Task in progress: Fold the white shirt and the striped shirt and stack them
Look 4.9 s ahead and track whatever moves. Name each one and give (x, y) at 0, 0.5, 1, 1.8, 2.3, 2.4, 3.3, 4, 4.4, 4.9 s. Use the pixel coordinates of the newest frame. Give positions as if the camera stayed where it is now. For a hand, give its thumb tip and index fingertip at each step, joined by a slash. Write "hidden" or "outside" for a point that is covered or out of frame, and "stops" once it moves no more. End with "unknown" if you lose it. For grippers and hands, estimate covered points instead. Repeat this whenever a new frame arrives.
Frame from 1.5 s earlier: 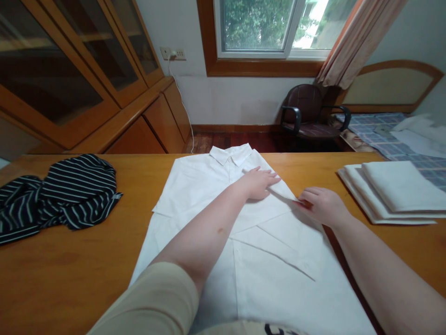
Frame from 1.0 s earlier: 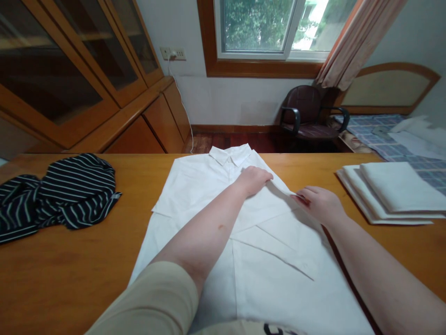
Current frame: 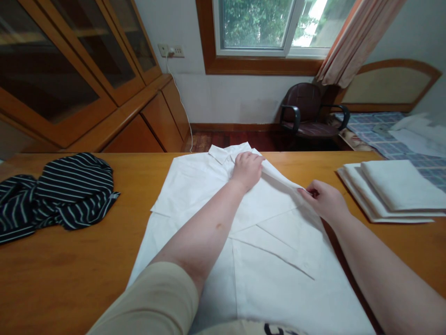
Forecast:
left hand: (262, 167)/(265, 162) (278, 183)/(278, 185) (279, 186)/(282, 187) (264, 171)/(264, 171) (265, 168)/(269, 162) (272, 182)/(274, 171) (269, 186)/(269, 171) (290, 173)/(287, 162) (290, 168)/(282, 157) (276, 171)/(270, 159)
right hand: (299, 190)/(310, 196) (297, 194)/(301, 196) (296, 195)/(299, 198) (295, 191)/(300, 196) (304, 187)/(309, 196) (303, 188)/(308, 197) (291, 194)/(296, 178) (302, 186)/(303, 192) (303, 187)/(304, 195) (309, 182)/(306, 191)

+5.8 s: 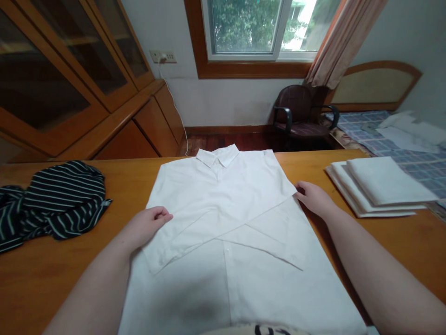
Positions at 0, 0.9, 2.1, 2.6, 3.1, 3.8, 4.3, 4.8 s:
right hand: (294, 192)/(295, 194) (287, 181)/(289, 189) (282, 176)/(282, 177) (285, 168)/(284, 177) (274, 161)/(274, 166) (273, 172)/(272, 171) (280, 175)/(279, 179) (286, 181)/(291, 187)

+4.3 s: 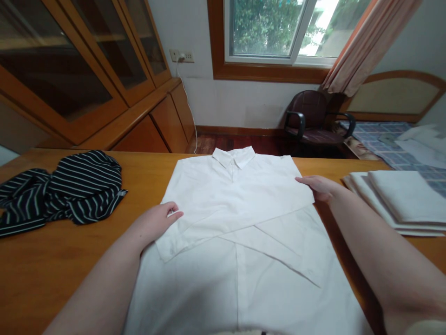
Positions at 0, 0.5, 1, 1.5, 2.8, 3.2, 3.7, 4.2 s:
left hand: (182, 212)/(177, 217) (182, 212)/(177, 216) (182, 212)/(177, 216) (183, 212)/(177, 216) (281, 172)/(277, 169) (292, 159)/(287, 160) (291, 157)/(287, 158) (295, 151)/(283, 155)
right hand: (295, 180)/(294, 184) (302, 187)/(306, 194) (308, 200)/(310, 202) (309, 196)/(310, 198) (314, 207)/(316, 207) (316, 203)/(318, 204) stops

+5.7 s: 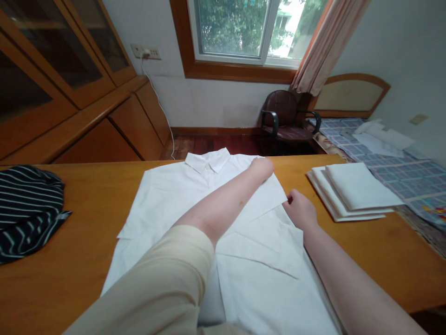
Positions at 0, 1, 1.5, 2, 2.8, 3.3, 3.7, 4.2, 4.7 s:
white collared shirt: (220, 241) (222, 243) (220, 245) (219, 245) (216, 251) (213, 254) (211, 255) (211, 254) (211, 265)
left hand: (274, 168)/(270, 167) (278, 178)/(270, 162) (278, 204)/(278, 188) (269, 198)/(269, 185) unknown
right hand: (285, 199)/(287, 202) (290, 193)/(285, 201) (290, 192)/(286, 199) (279, 201)/(282, 196) (274, 191)/(274, 181) (252, 197)/(257, 181) (260, 192)/(265, 178) (260, 192)/(267, 179) (252, 206)/(260, 188)

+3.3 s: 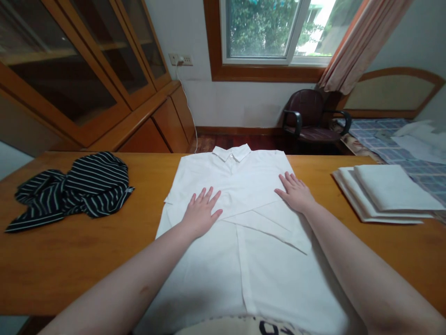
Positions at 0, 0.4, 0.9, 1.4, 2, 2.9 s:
left hand: (220, 210)/(219, 192) (193, 216)/(192, 199) (220, 197)/(217, 183) (220, 194)/(217, 184) (228, 174)/(220, 162) (201, 164)/(188, 157)
right hand: (276, 189)/(280, 176) (283, 185)/(288, 174) (284, 186)/(290, 175) (275, 196)/(284, 182) (246, 179)/(250, 165) (276, 164)/(288, 158)

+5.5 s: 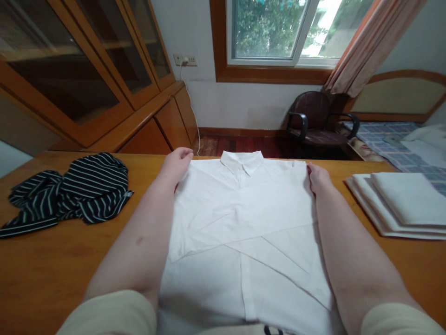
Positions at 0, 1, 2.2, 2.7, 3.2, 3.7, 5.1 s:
left hand: (192, 158)/(192, 156) (184, 215)/(176, 221) (185, 214)/(179, 221) (185, 215)/(179, 221) (185, 215)/(179, 220) (188, 215)/(180, 219) (188, 219)/(183, 220)
right hand: (308, 164)/(304, 167) (299, 172)/(299, 171) (295, 170)/(297, 165) (305, 168)/(307, 161) (290, 214)/(290, 196) (326, 209)/(322, 204) (324, 214)/(318, 211)

